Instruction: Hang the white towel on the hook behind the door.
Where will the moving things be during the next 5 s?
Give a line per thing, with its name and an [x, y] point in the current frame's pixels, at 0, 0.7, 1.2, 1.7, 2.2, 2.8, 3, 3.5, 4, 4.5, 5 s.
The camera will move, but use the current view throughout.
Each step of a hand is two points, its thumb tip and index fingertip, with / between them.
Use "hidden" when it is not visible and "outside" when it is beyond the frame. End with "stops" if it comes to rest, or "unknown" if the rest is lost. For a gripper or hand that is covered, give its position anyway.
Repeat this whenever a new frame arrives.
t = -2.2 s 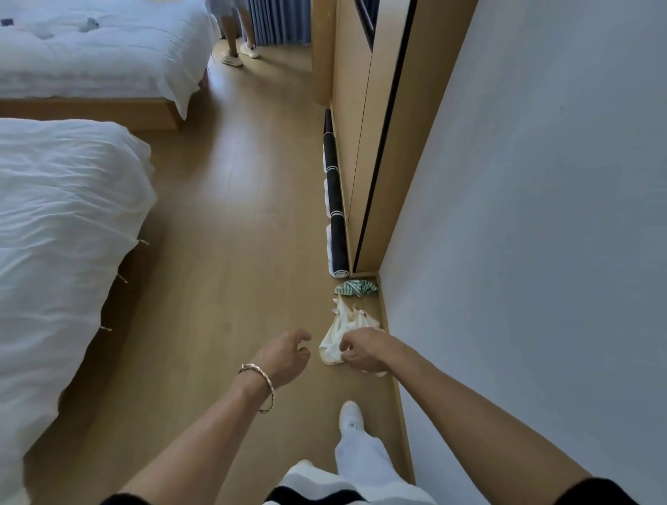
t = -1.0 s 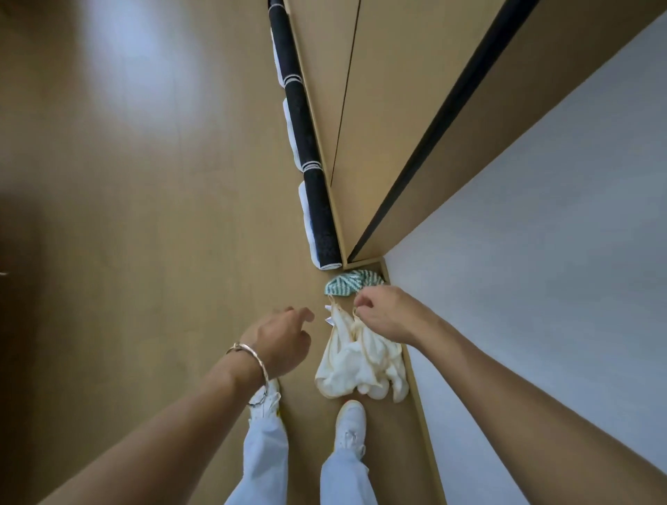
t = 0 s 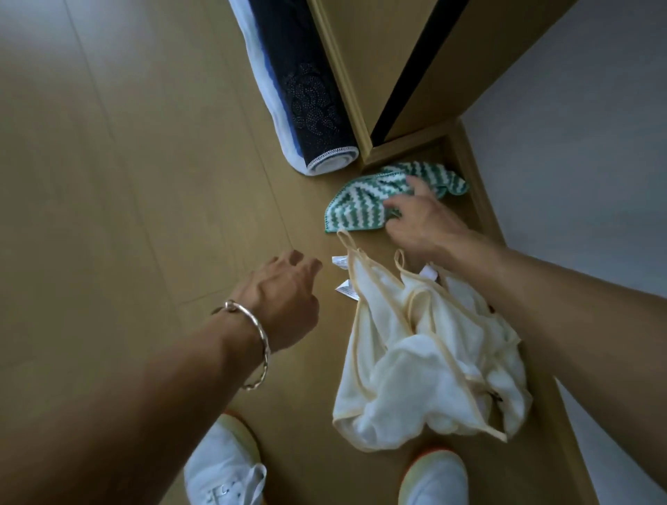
green and white striped cloth: [380, 194] [403, 255] hidden hidden hidden hidden hidden hidden hidden hidden hidden
left hand: [309, 285]/[322, 256] [370, 333]/[362, 168] unknown
right hand: [390, 215]/[381, 197] [483, 241]/[433, 250] unknown

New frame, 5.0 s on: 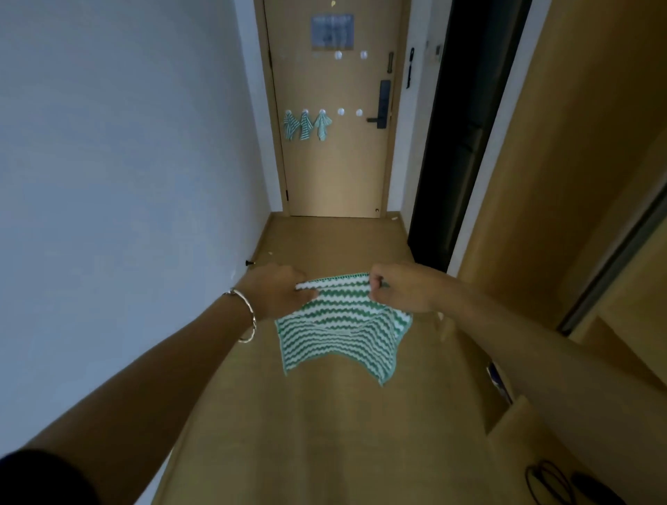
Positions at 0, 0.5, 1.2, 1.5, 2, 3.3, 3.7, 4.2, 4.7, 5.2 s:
green and white striped cloth: [341, 321] [335, 307] [339, 230] [330, 235] [328, 202] [344, 168] [347, 154] [344, 160] [349, 151] [343, 159]
left hand: [319, 286]/[296, 298] [318, 235]/[301, 247] [304, 169]/[300, 177] [298, 163]/[298, 167] [314, 138]/[315, 147] [338, 105]/[338, 112] [345, 99]/[344, 102] [345, 102]/[341, 105] [345, 103]/[341, 107] [340, 110]/[336, 114]
right hand: [369, 291]/[373, 295] [356, 246]/[348, 233] [338, 174]/[345, 179] [332, 172]/[333, 175] [334, 151]/[338, 149] [345, 113]/[347, 117] [352, 103]/[353, 105] [349, 106]/[351, 109] [347, 107]/[349, 110] [343, 109]/[343, 111]

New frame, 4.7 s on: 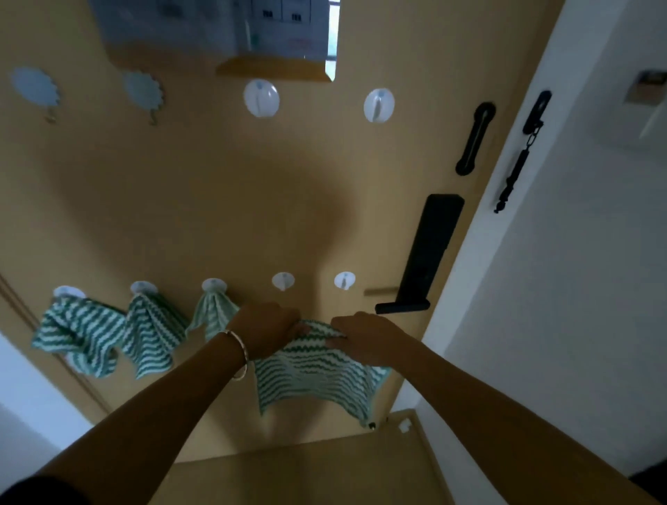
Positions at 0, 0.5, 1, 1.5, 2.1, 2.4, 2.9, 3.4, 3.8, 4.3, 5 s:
green and white striped cloth: [316, 370] [295, 373] [282, 335] [292, 361] [300, 364] [304, 366] [278, 347] [287, 318] [287, 318] hidden hidden
left hand: [313, 320]/[293, 319] [284, 299]/[272, 302] [274, 275]/[279, 270] [278, 284]/[280, 283] [281, 287]/[284, 287] [285, 300]/[285, 299] [262, 340]/[263, 325] [199, 464]/[196, 446] outside unknown
right hand: [324, 338]/[334, 347] [299, 297]/[298, 297] [295, 274]/[290, 280] [296, 287]/[287, 285] [289, 298]/[282, 301] [293, 310]/[283, 300] [291, 330]/[284, 323] [255, 409]/[245, 412] outside unknown

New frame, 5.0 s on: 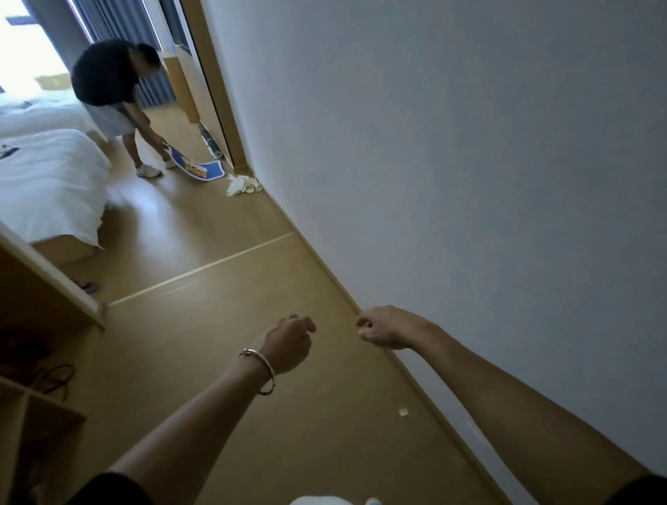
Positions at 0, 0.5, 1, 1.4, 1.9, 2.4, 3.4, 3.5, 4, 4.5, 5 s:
left hand: [303, 332]/[315, 328] [296, 287]/[303, 285] [238, 203]/[245, 202] [210, 187]/[217, 188] [198, 146]/[203, 147] [182, 142]/[187, 144] [168, 115]/[172, 117] [171, 111]/[176, 114] [191, 111]/[195, 114] [199, 112]/[203, 115] [207, 133]/[211, 136]
right hand: [359, 331]/[356, 322] [340, 283]/[337, 281] [266, 197]/[267, 201] [231, 187]/[231, 189] [213, 146]/[212, 150] [198, 141]/[199, 145] [178, 113]/[179, 118] [183, 110]/[185, 116] [205, 110]/[206, 116] [212, 107]/[214, 112] [223, 133]/[223, 138]

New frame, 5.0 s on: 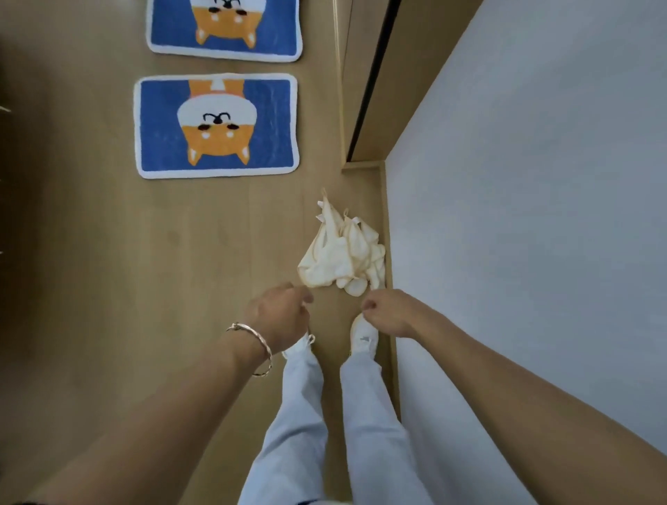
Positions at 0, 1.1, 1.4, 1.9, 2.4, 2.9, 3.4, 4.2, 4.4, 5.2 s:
white towel with yellow trim: [328, 260] [330, 263] [324, 262] [322, 181] hidden outside hidden hidden hidden hidden
left hand: [298, 300]/[311, 292] [322, 304]/[327, 294] [313, 292]/[318, 278] [337, 166]/[322, 162] unknown
right hand: [369, 306]/[360, 306] [347, 277]/[347, 270] [335, 267]/[332, 262] [315, 150]/[307, 159] unknown

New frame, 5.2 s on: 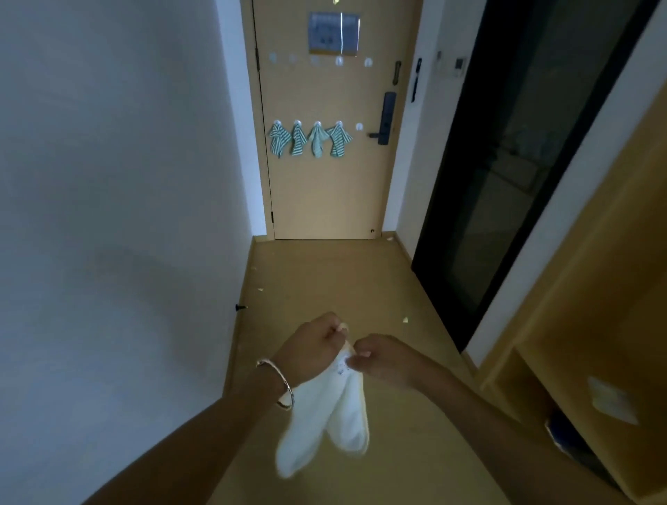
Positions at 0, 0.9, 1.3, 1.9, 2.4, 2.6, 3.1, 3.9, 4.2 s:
white towel with yellow trim: [325, 408] [349, 215] [365, 183] [383, 157] [381, 151] [383, 143] [385, 139] [363, 134] [362, 138]
left hand: [346, 331]/[343, 340] [339, 180]/[341, 190] [359, 157]/[361, 163] [381, 138]/[381, 142] [379, 132]/[380, 137] [381, 127]/[381, 131] [385, 122]/[384, 127] [359, 127]/[360, 130] [358, 128]/[359, 131]
right hand: [349, 361]/[371, 366] [350, 186]/[359, 190] [367, 166]/[375, 170] [386, 142]/[389, 147] [383, 135]/[387, 137] [382, 127]/[387, 130] [384, 123]/[383, 130] [361, 125]/[363, 125] [359, 128]/[361, 128]

